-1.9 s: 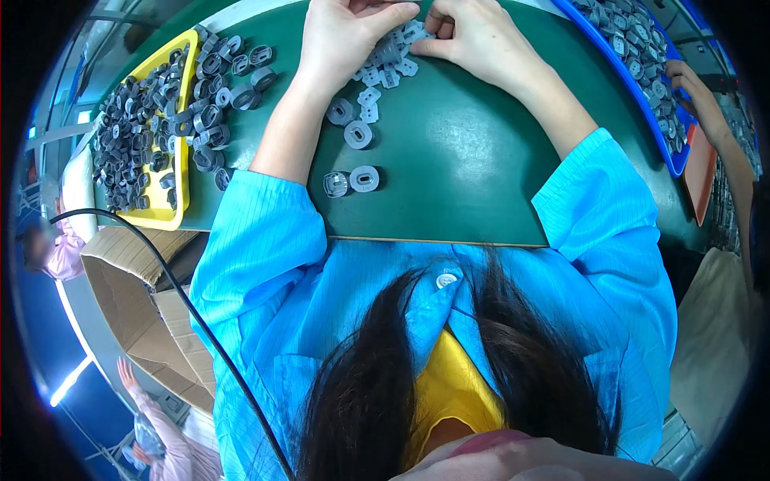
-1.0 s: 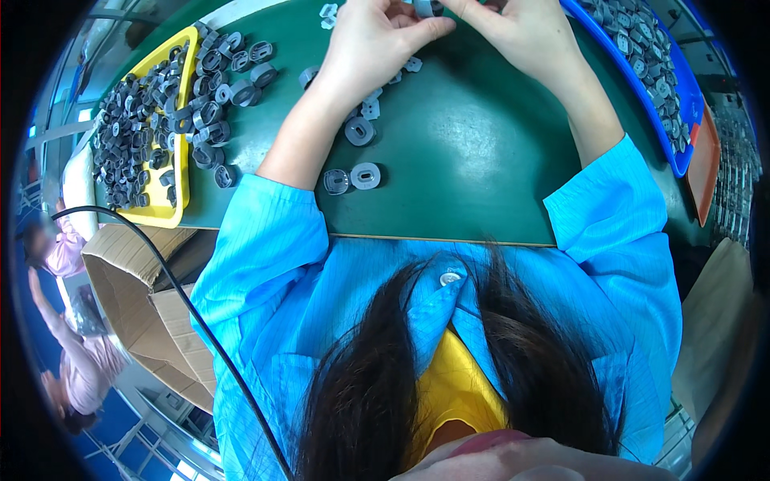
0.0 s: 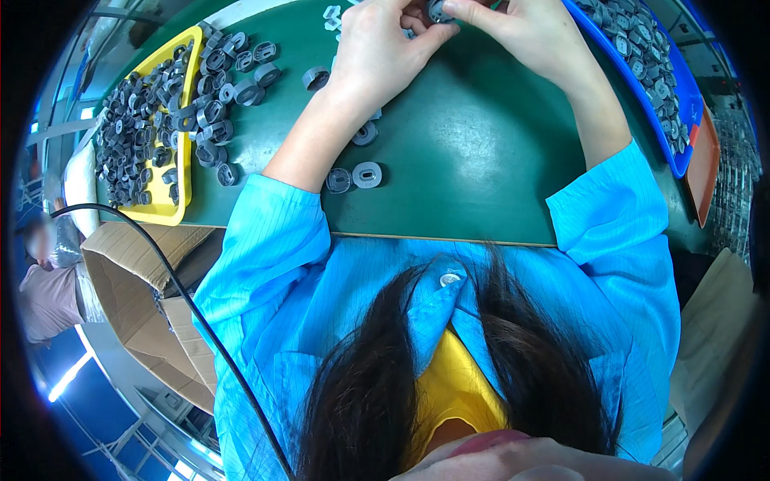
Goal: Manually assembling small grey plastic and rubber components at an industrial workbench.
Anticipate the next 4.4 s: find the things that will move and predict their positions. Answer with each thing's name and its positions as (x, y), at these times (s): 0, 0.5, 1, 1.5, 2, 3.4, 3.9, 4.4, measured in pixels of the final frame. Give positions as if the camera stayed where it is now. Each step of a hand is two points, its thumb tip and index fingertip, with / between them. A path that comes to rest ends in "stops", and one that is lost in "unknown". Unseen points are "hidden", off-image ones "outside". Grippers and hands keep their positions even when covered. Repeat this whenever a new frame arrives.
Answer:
grey oval housing: (440, 11) (444, 11) (456, 29) (445, 6) outside hidden hidden hidden
grey oval housing: hidden hidden hidden hidden hidden (429, 9) (447, 19) (434, 12)
light grey flat insert: (440, 11) (447, 19) (454, 29) (445, 6) hidden hidden hidden hidden
light grey flat insert: hidden hidden hidden hidden hidden (435, 2) (452, 18) (435, 11)
left hand: (442, 27)/outside (446, 27)/outside (445, 49)/outside (439, 26)/outside (389, 84)/(420, 54) (432, 24)/outside (438, 36)/(429, 3) (440, 27)/outside
right hand: (442, 19)/(449, 18) (439, 4)/(430, 7) (460, 36)/(435, 12) (449, 10)/outside (605, 6)/outside (443, 4)/(438, 4) (465, 24)/(475, 25) (450, 5)/outside

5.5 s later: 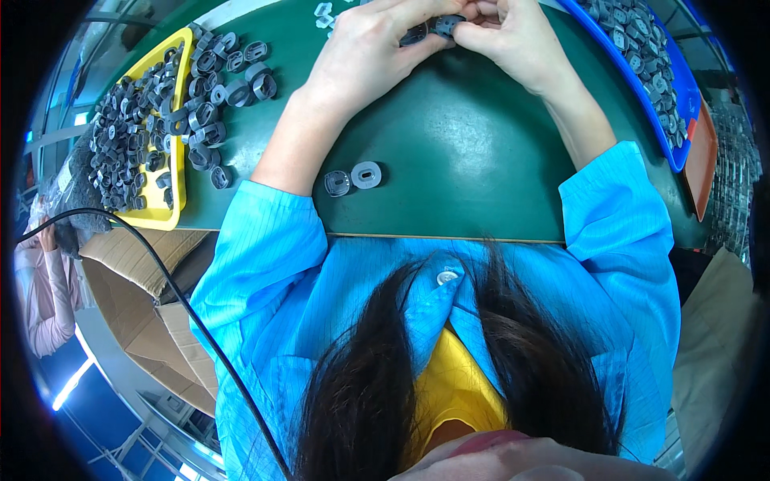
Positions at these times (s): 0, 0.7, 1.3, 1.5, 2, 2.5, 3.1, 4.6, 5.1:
grey oval housing: hidden outside outside outside outside (423, 5) (433, 15) hidden hidden
grey oval housing: hidden (415, 54) (415, 54) (415, 54) (415, 54) (415, 54) hidden hidden outside
light grey flat insert: hidden hidden hidden hidden outside (422, 5) hidden hidden hidden
left hand: (440, 48)/(450, 15) (391, 2)/outside outside outside (416, 12)/outside (422, 22)/outside (433, 33)/outside (419, 16)/outside (397, 9)/outside
right hand: (444, 32)/(441, 20) (649, 16)/(659, 9) (431, 27)/(412, 18) (426, 39)/(407, 34) outside (433, 6)/(439, 3) (433, 10)/(426, 11) outside (431, 26)/(439, 13)

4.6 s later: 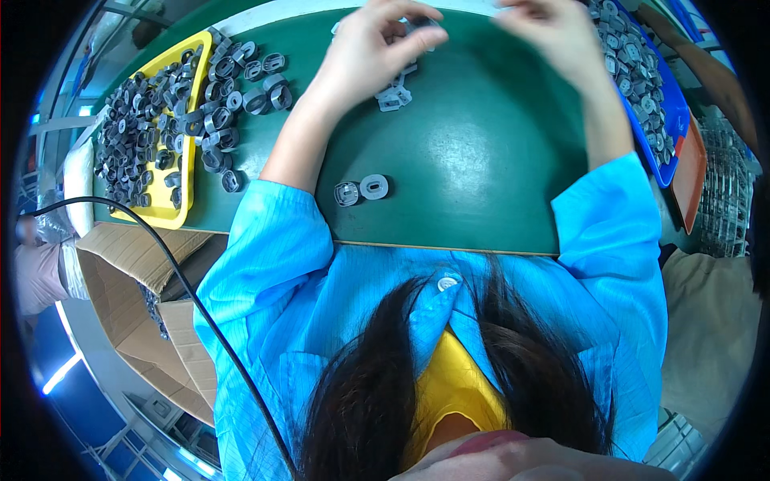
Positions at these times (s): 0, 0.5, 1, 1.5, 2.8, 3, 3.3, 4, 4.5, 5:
grey oval housing: hidden (406, 14) (436, 30) (435, 22) (438, 30) (438, 38) (450, 49) hidden hidden hidden
grey oval housing: hidden hidden hidden hidden hidden hidden hidden hidden (398, 3) (419, 10)
light grey flat insert: hidden (451, 31) (438, 31) (436, 22) (436, 31) (441, 38) (447, 50) hidden hidden hidden
left hand: (431, 40)/(430, 18) (411, 32)/(408, 8) (434, 42)/(431, 13) (431, 34)/(428, 10) (433, 41)/(432, 14) (441, 53)/(442, 5) (441, 65)/(461, 21) (387, 52)/(429, 24) (394, 24)/outside (427, 23)/(421, 1)
right hand: (490, 18)/(487, 9) (441, 49)/(448, 37) (446, 37)/(448, 31) (445, 24)/(448, 17) (434, 25)/(423, 24) (436, 35)/(433, 34) (451, 55)/(445, 42) (578, 33)/(574, 20) (539, 13)/(535, 6) (460, 44)/(448, 33)

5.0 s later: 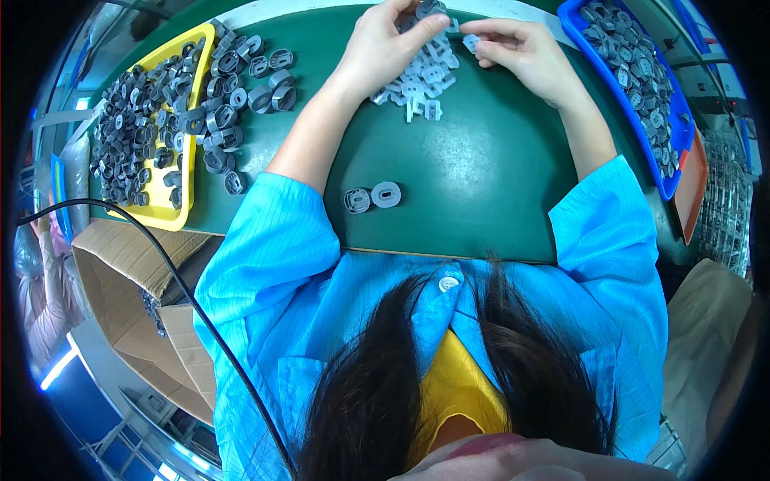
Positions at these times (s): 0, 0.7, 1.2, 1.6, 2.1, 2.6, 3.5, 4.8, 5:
grey oval housing: (430, 11) (451, 31) (444, 24) (446, 29) (454, 45) (466, 39) (673, 42) hidden hidden
grey oval housing: hidden (428, 47) (423, 40) (426, 44) (427, 52) (434, 46) hidden (440, 27) (446, 24)
light grey flat insert: (472, 43) (453, 28) (448, 22) (447, 26) (453, 45) (462, 38) hidden hidden hidden
left hand: (437, 25)/(431, 2) (454, 47)/(450, 17) (441, 36)/(440, 8) (453, 40)/(451, 9) (452, 52)/(458, 15) (457, 65)/(468, 20) outside (440, 40)/(430, 14) (444, 39)/(433, 12)
right hand: (471, 48)/(458, 36) (461, 30)/(459, 25) (456, 30)/(453, 28) (454, 28)/(463, 15) (458, 36)/(448, 42) (444, 29)/(437, 25) (671, 55)/(676, 47) (453, 29)/(455, 32) (441, 30)/(441, 32)

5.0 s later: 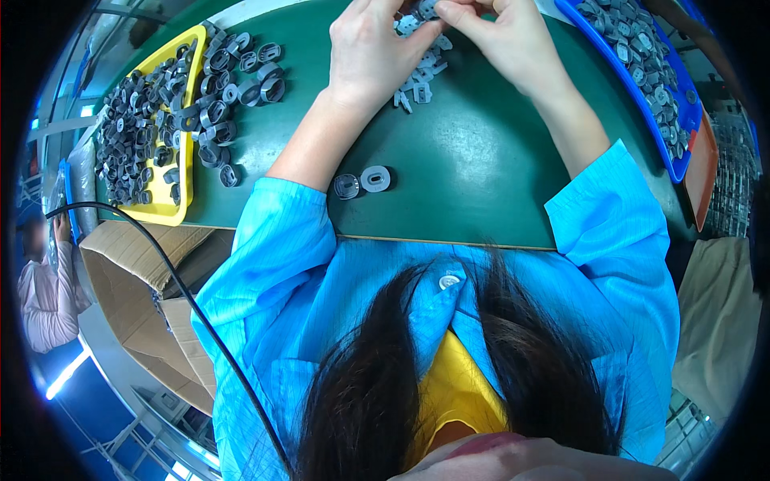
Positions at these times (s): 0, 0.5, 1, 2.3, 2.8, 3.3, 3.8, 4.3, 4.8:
grey oval slotted housing: (375, 179) (375, 179) (375, 179) (375, 179) (379, 133) (435, 5) (444, 15) (458, 24) (462, 20)
grey oval hollow housing: (346, 186) (346, 186) (346, 186) hidden (351, 132) (410, 17) (427, 31) (436, 35) (432, 22)
grey oval housing: (428, 8) (435, 16) (449, 40) (679, 43) hidden hidden hidden hidden hidden
light grey flat insert: (428, 7) (438, 23) (448, 40) hidden hidden hidden hidden hidden hidden
light grey flat insert: hidden hidden hidden hidden hidden (454, 4) (446, 13) (457, 24) (463, 19)
left hand: (429, 23)/outside (441, 31)/outside (441, 66)/(455, 28) (368, 195)/(381, 162) (371, 145)/(390, 113) (446, 29)/outside (446, 30)/(439, 0) (454, 40)/(461, 1) (433, 41)/(449, 5)
right hand: (423, 15)/(424, 17) (416, 29)/(415, 22) (459, 38)/(454, 23) (669, 44)/(683, 39) (449, 53)/(442, 36) (457, 4)/(452, 5) (450, 23)/(453, 22) (441, 24)/(439, 19) (464, 22)/(449, 16)

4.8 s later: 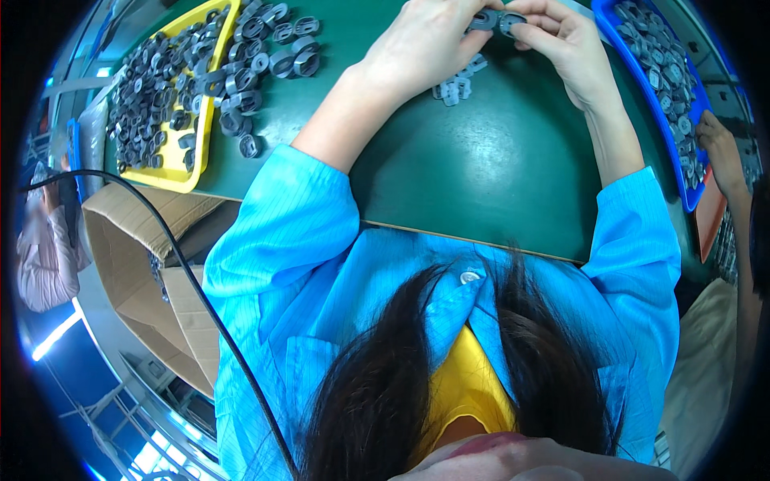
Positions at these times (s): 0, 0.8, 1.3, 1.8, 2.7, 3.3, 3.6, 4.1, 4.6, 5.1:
grey oval hollow housing: (482, 20) outside outside (487, 3) (491, 20) (501, 33) (500, 8) (520, 8) (678, 51) hidden
light grey flat insert: hidden hidden hidden outside (488, 20) (496, 12) (501, 8) (523, 9) hidden hidden
bunch of dark grey oval housings: (283, 53) (283, 53) (283, 53) (283, 53) (283, 53) (283, 53) (283, 53) (283, 53) (280, 49) (364, 66)
left hand: (479, 39)/(500, 6) outside outside (501, 17)/outside (491, 33)/(491, 1) (496, 52)/(525, 23) (494, 28)/outside (492, 24)/outside (279, 31)/outside (383, 41)/(383, 22)
right hand: (512, 26)/(497, 17) (678, 40)/(682, 28) (472, 17)/(467, 7) (502, 2)/(496, 4) (491, 13)/(483, 10) (504, 45)/(494, 31) (508, 13)/outside (526, 16)/outside (666, 48)/(673, 41) (538, 12)/(530, 4)

